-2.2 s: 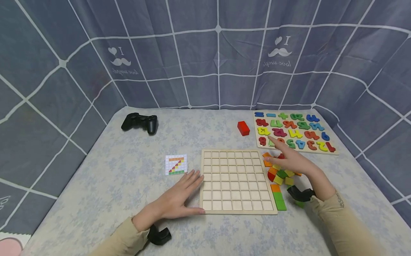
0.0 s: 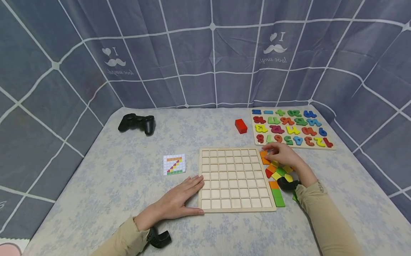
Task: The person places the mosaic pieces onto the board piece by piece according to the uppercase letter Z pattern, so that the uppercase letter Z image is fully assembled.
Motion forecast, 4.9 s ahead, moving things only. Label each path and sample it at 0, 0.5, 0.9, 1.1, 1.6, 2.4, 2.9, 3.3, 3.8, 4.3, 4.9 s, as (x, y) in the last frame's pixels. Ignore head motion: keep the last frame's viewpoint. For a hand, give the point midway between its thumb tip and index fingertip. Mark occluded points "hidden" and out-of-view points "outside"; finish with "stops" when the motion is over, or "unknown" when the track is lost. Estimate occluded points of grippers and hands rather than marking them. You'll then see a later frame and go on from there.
orange square tile: (263, 154) (257, 153) (224, 155) (217, 157) (214, 160) stops
orange square tile: (266, 161) (266, 161) (266, 161) (266, 161) (266, 161) (266, 161) (266, 161) (266, 161) (266, 162) (266, 161) (238, 147)
right hand: (262, 154) (256, 154) (225, 153) (216, 154) (214, 155) (258, 151) (265, 154) (265, 158) (263, 160) (263, 161) (238, 146)

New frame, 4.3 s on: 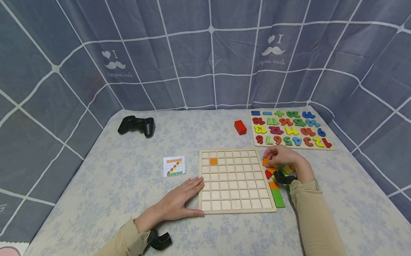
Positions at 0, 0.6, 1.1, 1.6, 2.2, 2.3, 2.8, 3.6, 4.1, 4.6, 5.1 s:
orange square tile: (266, 162) (237, 148) (222, 159) stops
orange square tile: (272, 170) (272, 170) (272, 170) (272, 170) (272, 170) (272, 170) (272, 170) (272, 170) (273, 170) (275, 168) (261, 161)
right hand: (263, 162) (237, 147) (221, 157) (224, 156) (257, 151) (261, 151) (268, 161) (270, 170) (271, 171) (271, 171) (260, 160)

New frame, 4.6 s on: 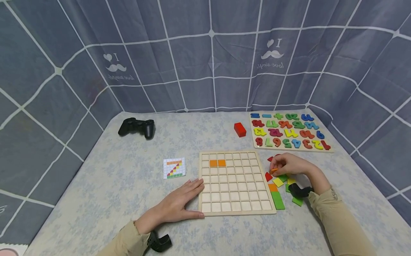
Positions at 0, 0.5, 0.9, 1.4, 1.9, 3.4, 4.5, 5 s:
orange square tile: (274, 170) (261, 163) (237, 162) (229, 163) stops
right hand: (271, 173) (259, 162) (236, 159) (226, 161) (228, 162) (290, 166) (293, 169) (294, 168)

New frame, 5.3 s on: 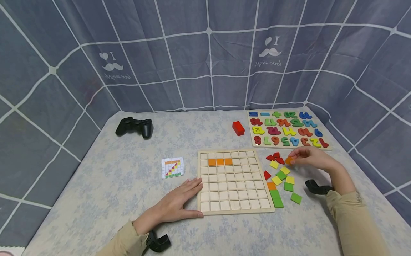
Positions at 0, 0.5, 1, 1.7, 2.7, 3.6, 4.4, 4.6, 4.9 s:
orange square tile: (289, 161) (250, 158) (236, 161) stops
right hand: (288, 161) (249, 156) (234, 158) (252, 153) (273, 163) (273, 165) (270, 167) (271, 167) (267, 162)

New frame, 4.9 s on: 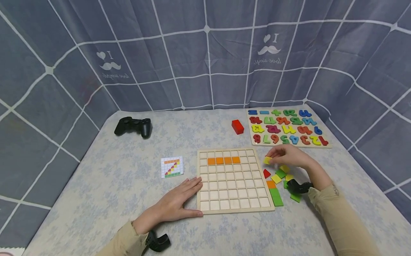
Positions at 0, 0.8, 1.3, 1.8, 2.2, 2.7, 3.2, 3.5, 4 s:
yellow square tile: (268, 161) (246, 167) stops
right hand: (266, 160) (243, 165) (253, 167) (264, 175) (267, 180) (268, 183) (269, 185) (269, 186) (270, 181)

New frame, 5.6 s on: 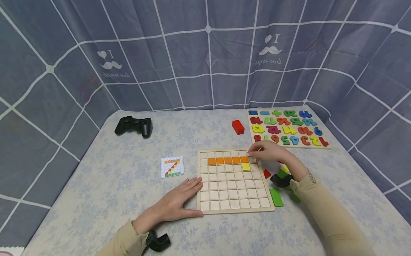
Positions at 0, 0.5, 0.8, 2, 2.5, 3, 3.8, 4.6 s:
yellow square tile: hidden (285, 169) (285, 169) (284, 169) (288, 169) (283, 166) (242, 173) (239, 176)
right hand: (248, 155) (268, 160) (280, 163) (284, 168) (285, 170) (281, 167) (241, 172) (247, 170)

